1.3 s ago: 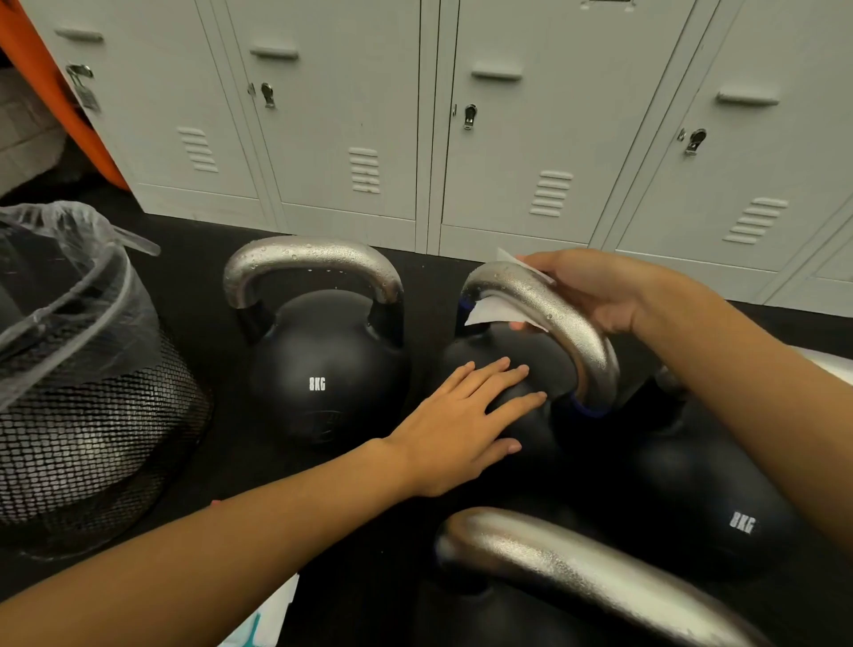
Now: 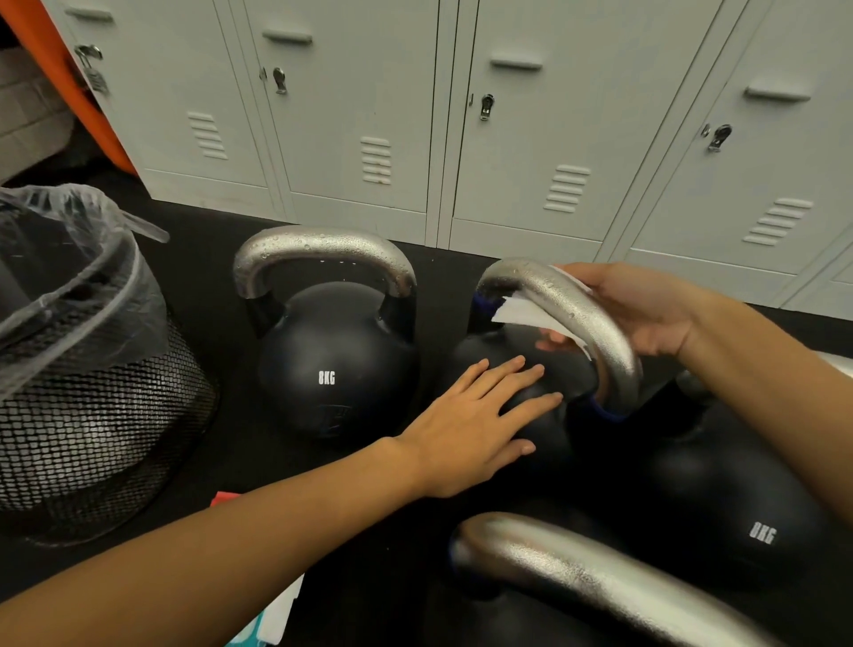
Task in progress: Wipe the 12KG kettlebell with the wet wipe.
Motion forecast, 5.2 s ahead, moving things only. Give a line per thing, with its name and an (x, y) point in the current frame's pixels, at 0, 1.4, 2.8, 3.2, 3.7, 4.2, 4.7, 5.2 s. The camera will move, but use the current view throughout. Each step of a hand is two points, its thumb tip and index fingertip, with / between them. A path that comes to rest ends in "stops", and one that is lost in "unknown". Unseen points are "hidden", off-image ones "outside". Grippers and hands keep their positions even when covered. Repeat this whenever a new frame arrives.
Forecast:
white wet wipe: (533, 312) (587, 322) (560, 300) (582, 322) (539, 291) (563, 304) (573, 309) (611, 340)
left hand: (528, 437)/(550, 385) (527, 439)/(549, 387) (527, 441)/(548, 390) (527, 399)/(541, 356) (526, 392)/(525, 339) (525, 393)/(527, 339) (530, 321)/(525, 311) (594, 324)/(596, 285)
right hand: (542, 270)/(522, 303) (597, 348)/(595, 297) (567, 265)/(611, 323) (584, 297)/(570, 289) (555, 333)/(541, 295) (554, 321)/(554, 278) (555, 322)/(552, 275) (630, 298)/(643, 261)

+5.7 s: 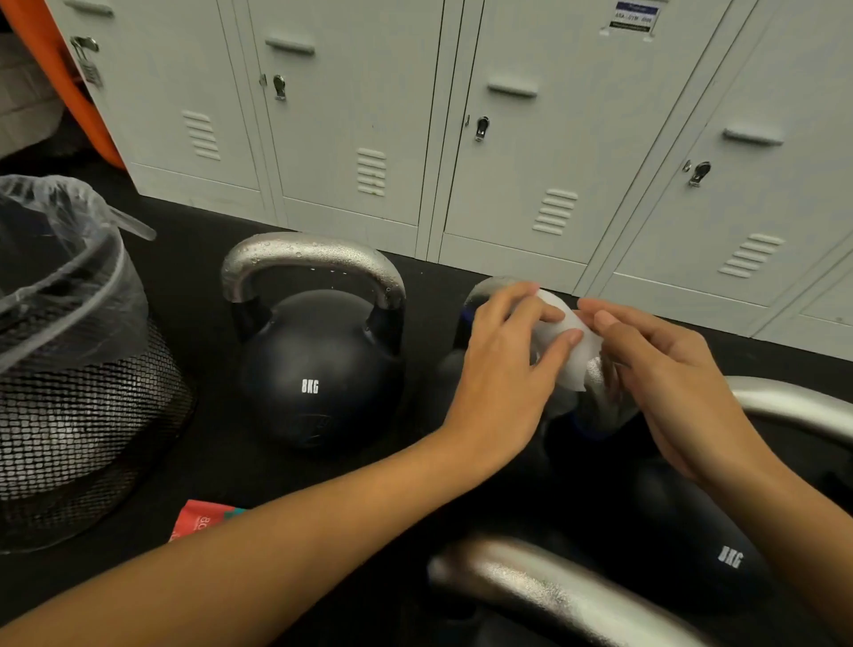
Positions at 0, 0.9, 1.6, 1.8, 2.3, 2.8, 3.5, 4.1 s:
white wet wipe: (568, 336) (539, 312) (534, 317) (517, 356) (468, 237) (492, 280) (492, 316) (521, 281)
left hand: (575, 335)/(565, 317) (574, 313)/(532, 313) (551, 314)/(545, 329) (509, 339)/(528, 343) (470, 247)/(478, 229) (484, 262)/(499, 292) (478, 286)/(502, 311) (520, 270)/(517, 291)
right hand: (598, 312)/(574, 300) (608, 309)/(571, 303) (609, 313)/(576, 308) (607, 315)/(573, 311) (599, 317)/(564, 314) (571, 330)/(557, 308) (559, 341)/(566, 300) (561, 344)/(567, 302)

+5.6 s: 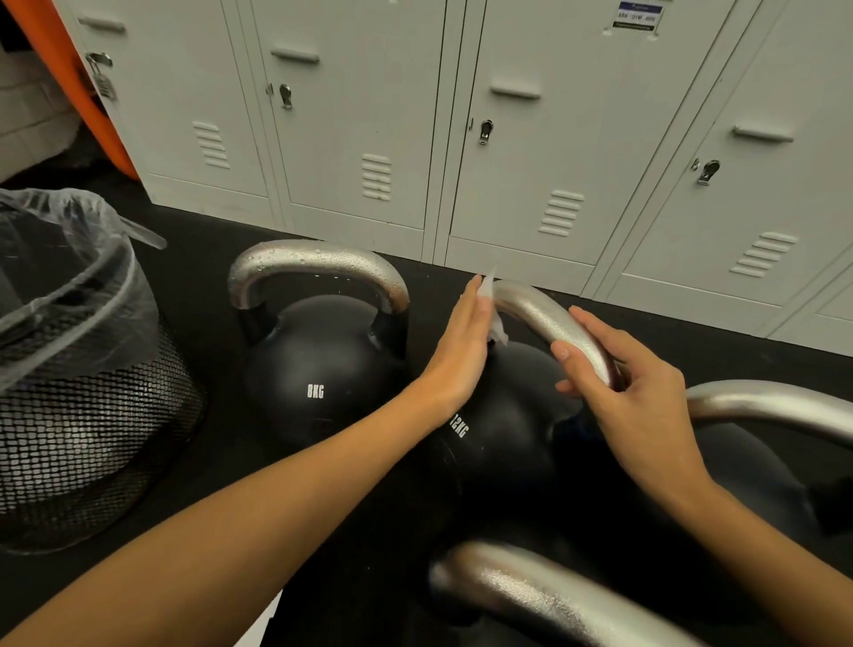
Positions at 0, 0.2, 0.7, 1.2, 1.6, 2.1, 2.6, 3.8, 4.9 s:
white wet wipe: (492, 304) (523, 285) (564, 332) (506, 314) (477, 343) (484, 321) (477, 347) (468, 352) (486, 331)
left hand: (486, 292)/(485, 274) (525, 301)/(515, 257) (589, 338)/(541, 237) (516, 431)/(495, 364) (505, 438)/(495, 365) stops
right hand: (563, 351)/(573, 306) (571, 350)/(569, 306) (571, 298)/(557, 267) (493, 303)/(470, 288) (475, 341)/(449, 342) (481, 325)/(453, 326) (479, 346)/(461, 339) (454, 354)/(449, 344) (451, 329)/(477, 318)

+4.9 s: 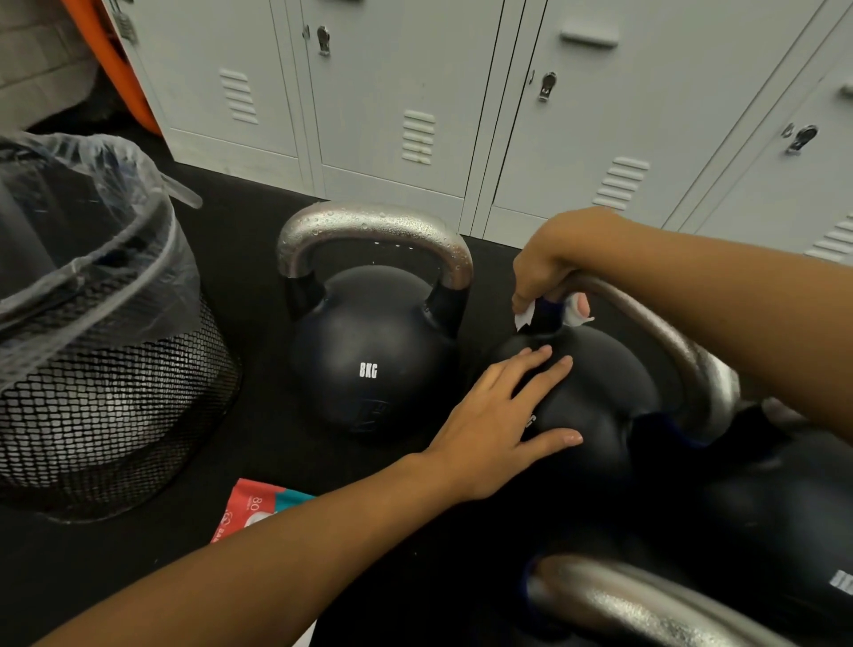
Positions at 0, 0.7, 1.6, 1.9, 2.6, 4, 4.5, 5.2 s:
white wet wipe: (549, 311) (541, 317) (542, 327) (548, 300) (606, 283) (565, 285) (573, 275) (553, 298)
right hand: (512, 308)/(537, 297) (522, 331)/(534, 307) (544, 330)/(509, 322) (516, 293)/(544, 295) (598, 288)/(617, 274) (559, 273)/(544, 258) (563, 260)/(550, 256) (526, 287)/(540, 299)

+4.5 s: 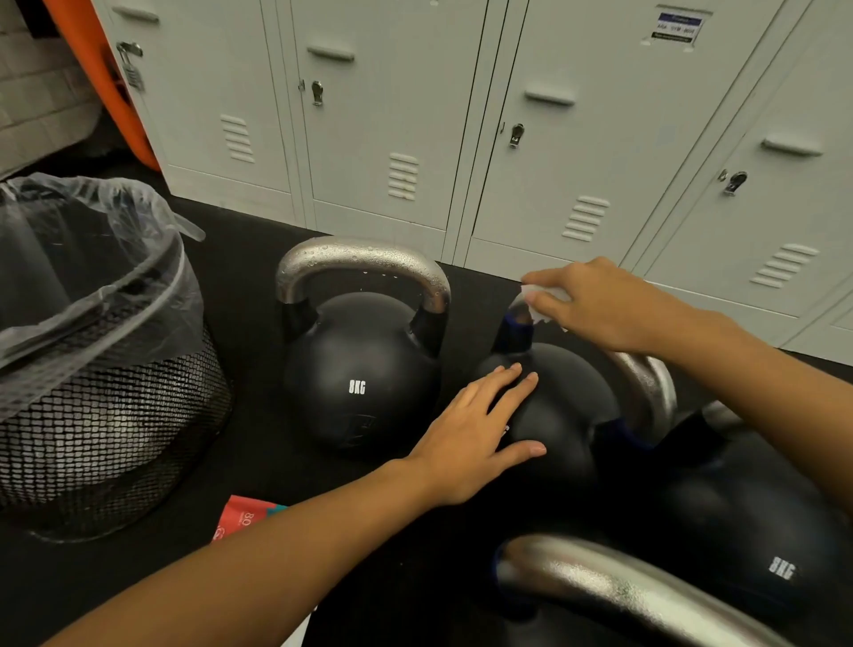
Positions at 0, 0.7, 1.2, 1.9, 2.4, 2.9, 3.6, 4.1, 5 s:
white wet wipe: (537, 300) (523, 321) (577, 339) (545, 323) (631, 365) (527, 301) (576, 307) (578, 314) (557, 308)
right hand: (527, 287)/(518, 284) (498, 311)/(512, 321) (565, 291)/(581, 340) (519, 282)/(526, 307) (616, 382)/(622, 311) (525, 298)/(534, 283) (568, 318)/(578, 287) (569, 336)/(567, 263) (576, 332)/(552, 307)

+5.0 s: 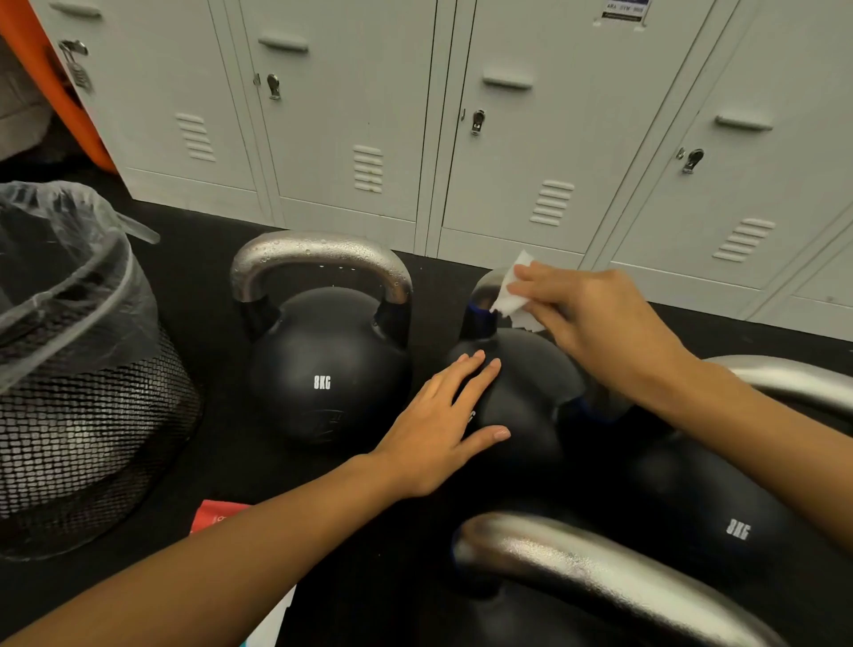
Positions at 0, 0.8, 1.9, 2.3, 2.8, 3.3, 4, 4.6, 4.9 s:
white wet wipe: (514, 291) (558, 322) (583, 317) (572, 323) (570, 316) (483, 291) (586, 312) (570, 307) (605, 340)
right hand: (533, 314)/(509, 291) (554, 291)/(542, 297) (552, 316)/(551, 277) (545, 278)/(532, 312) (547, 314)/(544, 269) (460, 301)/(477, 296) (556, 313)/(545, 289) (544, 306)/(547, 277) (581, 329)/(583, 289)

